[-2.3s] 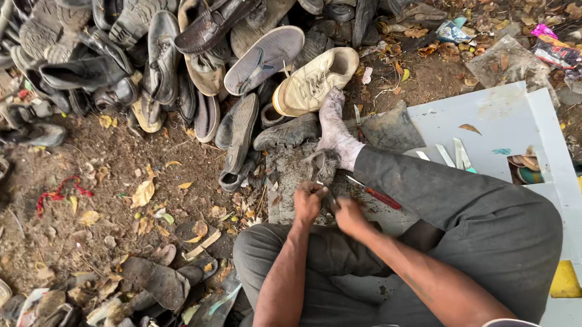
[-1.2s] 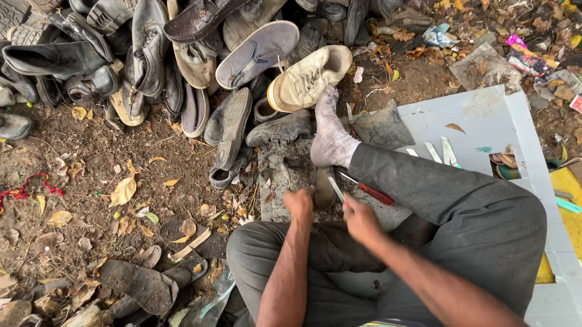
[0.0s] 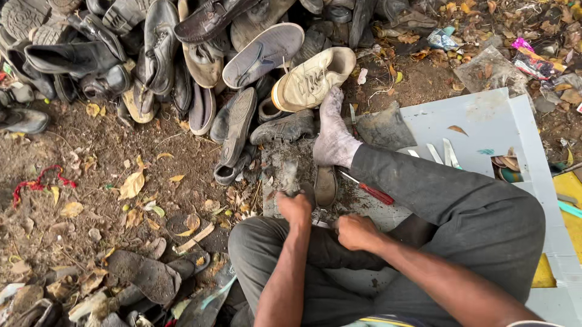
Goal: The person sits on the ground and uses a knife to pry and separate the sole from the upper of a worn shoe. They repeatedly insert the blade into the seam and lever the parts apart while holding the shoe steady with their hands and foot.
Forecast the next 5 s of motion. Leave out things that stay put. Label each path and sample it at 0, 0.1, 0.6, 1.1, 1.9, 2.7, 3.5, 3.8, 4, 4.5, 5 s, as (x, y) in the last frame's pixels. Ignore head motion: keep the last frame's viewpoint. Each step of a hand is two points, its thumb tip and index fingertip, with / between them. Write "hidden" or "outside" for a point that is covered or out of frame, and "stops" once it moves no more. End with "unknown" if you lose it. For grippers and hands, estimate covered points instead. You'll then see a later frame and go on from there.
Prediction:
knife with red handle: (326, 226) (326, 224) (335, 194) (333, 201) (332, 201) (334, 170) (323, 171) (334, 164) (336, 167) (332, 175) (326, 180)
small brown shoe sole: (325, 186) (325, 186) (325, 186) (325, 186) (325, 186) (88, 222) hidden hidden hidden hidden hidden
worn black lace-up shoe: (238, 125) (238, 125) (238, 125) (238, 125) (238, 125) (238, 125) (249, 140) (285, 162) (280, 162) (283, 166) (292, 176)
left hand: (301, 194)/(290, 194) (294, 193)/(285, 192) (317, 186)/(308, 188) (295, 191)/(292, 194) (244, 237)/(241, 229) (126, 222)/(131, 223) (240, 165)/(242, 168) (271, 185)/(272, 192) (259, 189)/(251, 195) (284, 179)/(280, 177) (296, 183)/(297, 181)
right hand: (342, 228)/(338, 226) (342, 229)/(337, 228) (344, 202)/(339, 190) (345, 211)/(338, 198) (342, 208)/(336, 199) (344, 183)/(342, 172) (332, 184)/(331, 176) (342, 179)/(341, 170) (344, 182)/(342, 173) (340, 188)/(339, 179) (336, 193)/(334, 183)

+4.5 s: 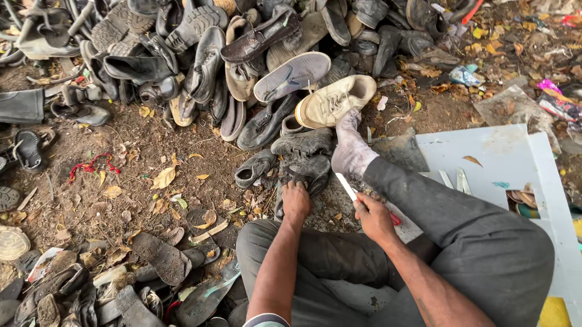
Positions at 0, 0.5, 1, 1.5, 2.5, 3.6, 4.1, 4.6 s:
knife with red handle: (348, 189) (342, 193) (328, 184) (337, 198) (331, 201) (333, 230) (338, 222) (346, 240)
worn black lace-up shoe: (305, 177) (312, 188) (311, 186) (312, 185) (323, 187) (326, 190) (336, 191) (342, 194)
left hand: (303, 189)/(300, 187) (314, 195)/(316, 193) (323, 191)/(321, 190) (324, 190)/(323, 190) (326, 191)/(323, 189) (328, 192)/(327, 188) (339, 194)/(338, 193) (345, 195)/(344, 191)
right hand: (354, 203)/(355, 194) (350, 207)/(350, 198) (337, 195)/(336, 186) (343, 206)/(342, 194) (334, 210)/(331, 203) (336, 239)/(336, 239) (338, 235)/(338, 243) (343, 240)/(339, 250)

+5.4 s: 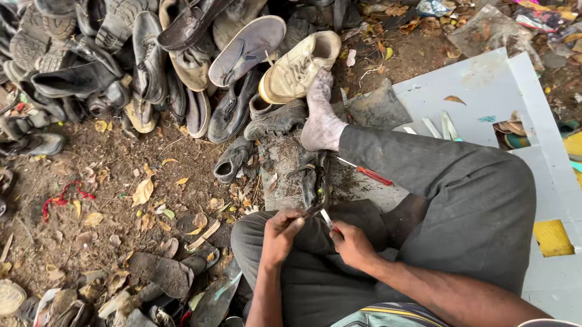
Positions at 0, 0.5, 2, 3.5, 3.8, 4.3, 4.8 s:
knife with red handle: (328, 221) (334, 222) (362, 189) (336, 171) (330, 175) (328, 197) (323, 192)
worn black lace-up shoe: (313, 183) (319, 180) (343, 166) (309, 161) (297, 165) (296, 167) (300, 171)
left hand: (301, 223)/(303, 218) (324, 215)/(325, 202) (353, 174)/(351, 170) (322, 164)/(318, 160) (317, 166)/(311, 166) (313, 160)/(309, 159) (306, 160)/(305, 162)
right hand: (329, 232)/(330, 233) (338, 233)/(335, 227) (365, 203)/(363, 203) (339, 176)/(341, 174) (333, 182)/(337, 182) (327, 194)/(329, 193) (327, 198)/(330, 198)

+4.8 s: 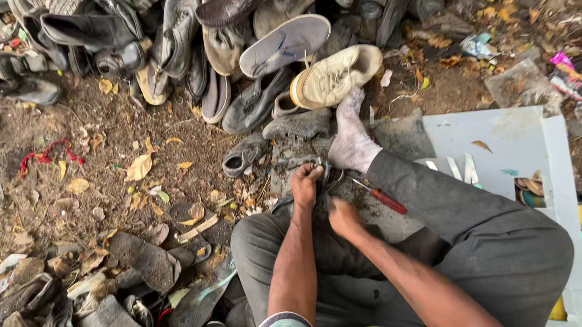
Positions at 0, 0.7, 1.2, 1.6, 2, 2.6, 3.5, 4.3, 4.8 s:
knife with red handle: (329, 202) (331, 211) (336, 190) (334, 196) (333, 201) (335, 204) (343, 203) (338, 208) (337, 215)
worn black lace-up shoe: (311, 177) (318, 172) (321, 167) (316, 159) (311, 157) (311, 156) (314, 173) (313, 174) (311, 180)
left hand: (320, 167)/(319, 168) (323, 184)/(314, 176) (326, 183)/(321, 176) (313, 165)/(311, 171) (313, 164)/(312, 171) (316, 162)/(309, 161) (326, 177)/(314, 182) (320, 174)/(313, 183) (312, 173)/(309, 182)
right hand: (333, 209)/(335, 209) (330, 214)/(332, 213) (336, 195)/(337, 191) (336, 202)/(337, 201) (334, 204)/(336, 202) (338, 213)/(338, 214) (347, 207)/(346, 213) (340, 212)/(342, 215) (337, 217)/(340, 219)

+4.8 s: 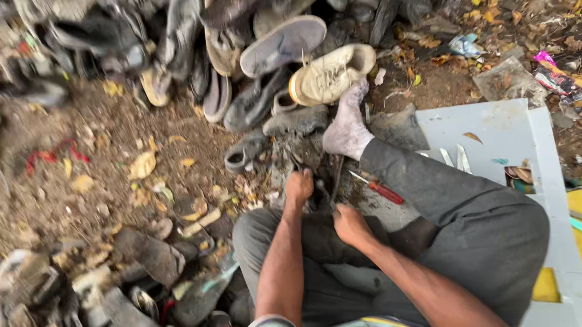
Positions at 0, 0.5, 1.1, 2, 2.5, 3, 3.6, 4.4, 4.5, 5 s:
knife with red handle: (334, 209) (323, 154) (182, 241) (341, 220) (348, 222) (345, 222) (345, 219) (319, 163) (316, 161) (325, 180)
worn black lace-up shoe: (307, 177) (302, 179) (302, 178) (313, 182) (319, 182) (320, 184) (312, 184) (296, 171) (295, 171) (289, 171)
left hand: (308, 169)/(305, 179) (305, 171)/(303, 183) (308, 171)/(305, 182) (309, 171)/(310, 181) (313, 174)/(316, 184) (314, 174)/(323, 177) (308, 175)/(296, 154) (315, 174)/(310, 179) (314, 176)/(309, 179) (308, 177)/(306, 190)
right hand: (334, 211)/(336, 213) (328, 166)/(335, 165) (268, 163)/(271, 160) (346, 224)/(346, 229) (350, 235)/(346, 239) (342, 231)/(338, 235) (349, 227)/(350, 224) (332, 174)/(325, 163) (328, 174)/(321, 160) (331, 193)/(321, 182)

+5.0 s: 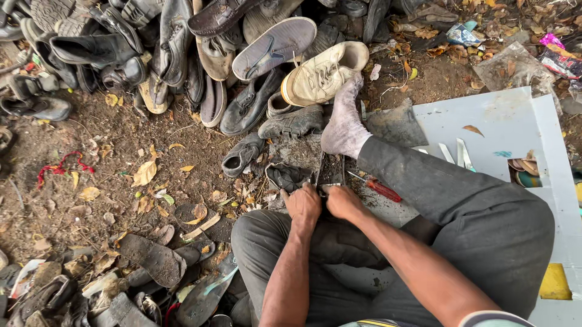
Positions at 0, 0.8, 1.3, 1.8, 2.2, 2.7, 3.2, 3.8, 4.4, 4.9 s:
knife with red handle: (327, 188) (341, 218) (352, 209) (363, 201) (359, 210) (359, 206) (353, 210) (363, 190) (349, 185) (337, 172)
worn black lace-up shoe: (291, 180) (300, 211) (311, 208) (182, 267) (173, 269) (161, 272) (147, 275) stops
black shoe sole with label: (332, 173) (332, 173) (332, 173) (332, 173) (332, 173) (334, 192) (335, 189) (336, 189) (332, 195) (326, 198)
left hand: (309, 185)/(309, 198) (322, 208)/(318, 217) (336, 211)/(333, 214) (195, 234)/(197, 239) (168, 269)/(165, 267) (325, 204)/(316, 202) (334, 210)/(320, 203) (320, 181)/(317, 185) (299, 197)/(301, 195) (319, 225)/(314, 222)
right hand: (333, 200)/(324, 190) (353, 226)/(344, 220) (376, 225)/(368, 221) (374, 211)/(369, 205) (367, 217)/(365, 217) (368, 211)/(367, 204) (362, 219)/(359, 211) (360, 206)/(369, 203) (347, 202)/(356, 200) (331, 189)/(338, 192)

